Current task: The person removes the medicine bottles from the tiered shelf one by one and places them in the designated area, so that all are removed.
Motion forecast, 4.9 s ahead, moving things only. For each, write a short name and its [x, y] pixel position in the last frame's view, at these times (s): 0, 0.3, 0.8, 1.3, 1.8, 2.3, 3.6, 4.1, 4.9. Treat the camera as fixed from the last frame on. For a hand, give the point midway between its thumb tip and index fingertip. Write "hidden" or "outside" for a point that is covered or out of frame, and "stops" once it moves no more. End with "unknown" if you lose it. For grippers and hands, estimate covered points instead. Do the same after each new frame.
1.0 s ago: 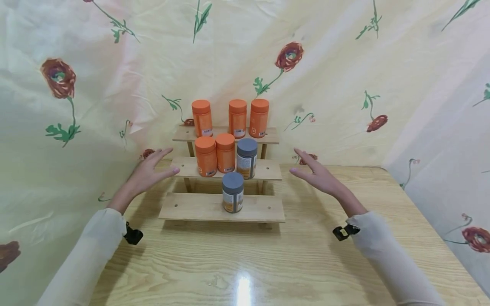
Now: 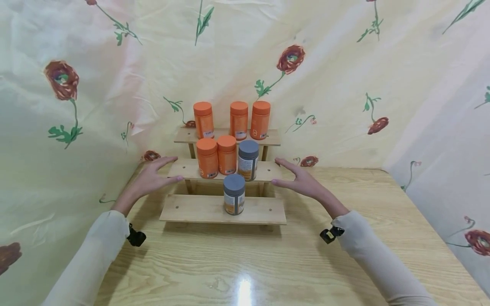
wooden tiered shelf: [226, 176] [226, 176] [236, 179] [256, 180] [276, 178] [281, 177] stops
orange medicine bottle: [204, 120] [204, 120] [214, 122] [234, 123] [254, 122] [259, 122] stops
orange medicine bottle: [239, 120] [239, 120] [249, 122] [270, 123] [288, 121] [293, 120] stops
orange medicine bottle: [260, 120] [261, 120] [270, 122] [291, 123] [310, 122] [314, 121] stops
left hand: [188, 167] [188, 167] [198, 169] [218, 170] [238, 170] [243, 169] [245, 165] [255, 127] [261, 116]
right hand: [282, 170] [282, 171] [293, 174] [314, 175] [333, 173] stops

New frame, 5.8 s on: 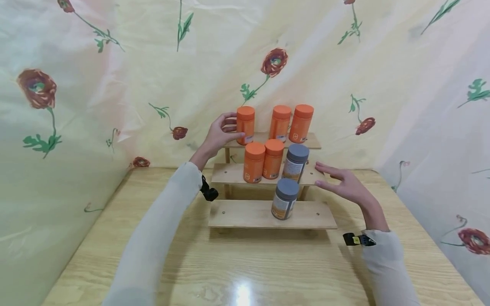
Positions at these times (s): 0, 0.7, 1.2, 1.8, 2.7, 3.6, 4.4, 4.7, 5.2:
orange medicine bottle: [245, 125] [245, 124] [244, 125] [241, 130] [218, 132] [191, 144] [194, 160] [196, 164] [195, 170]
left hand: [248, 124] [251, 123] [249, 124] [246, 127] [223, 130] [197, 143] [200, 158] [202, 163] [201, 167]

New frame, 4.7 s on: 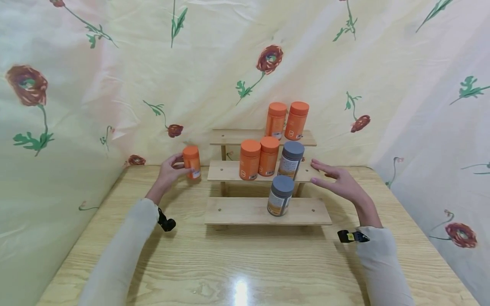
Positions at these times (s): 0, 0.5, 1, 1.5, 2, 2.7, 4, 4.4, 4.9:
left hand: [198, 161] [197, 165] [197, 167] [197, 168] [196, 162] [198, 135] [276, 109] [279, 110] [283, 112]

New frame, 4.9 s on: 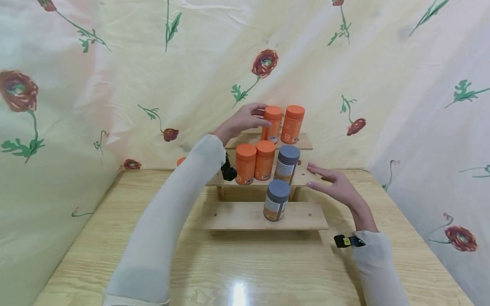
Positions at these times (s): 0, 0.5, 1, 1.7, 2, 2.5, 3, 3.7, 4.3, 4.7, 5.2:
orange medicine bottle: [271, 124] [271, 124] [270, 125] [255, 126] [247, 128] [235, 130] [220, 133] [190, 137] [173, 141] [166, 145] [161, 152]
left hand: [278, 115] [280, 115] [279, 115] [263, 117] [254, 118] [242, 120] [226, 122] [195, 126] [178, 130] [171, 133] [166, 140]

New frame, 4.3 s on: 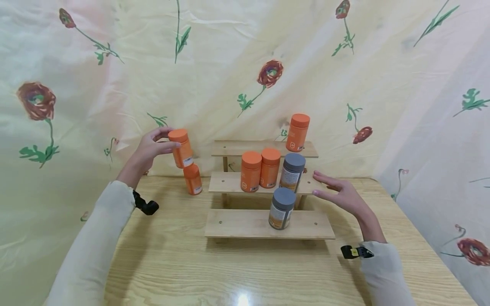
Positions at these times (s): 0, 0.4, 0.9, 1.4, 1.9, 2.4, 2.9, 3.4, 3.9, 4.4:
orange medicine bottle: [181, 148] [174, 152] [169, 158] [171, 168] [172, 175] [175, 178] stops
left hand: [185, 137] [179, 140] [174, 147] [176, 159] [177, 165] [180, 169] stops

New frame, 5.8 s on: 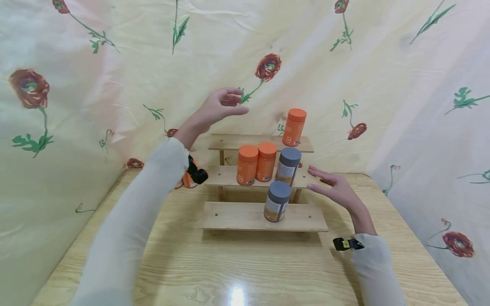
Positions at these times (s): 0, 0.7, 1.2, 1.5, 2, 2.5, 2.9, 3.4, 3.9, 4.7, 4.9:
orange medicine bottle: [294, 128] [294, 128] [294, 128] [294, 127] [294, 127] [294, 127] [295, 128] [290, 121] [273, 117] [232, 116] [220, 119]
left hand: [252, 101] [295, 106] [301, 109] [303, 112] [304, 114] [305, 115] [306, 114] [302, 106] [283, 101] [239, 99] [227, 103]

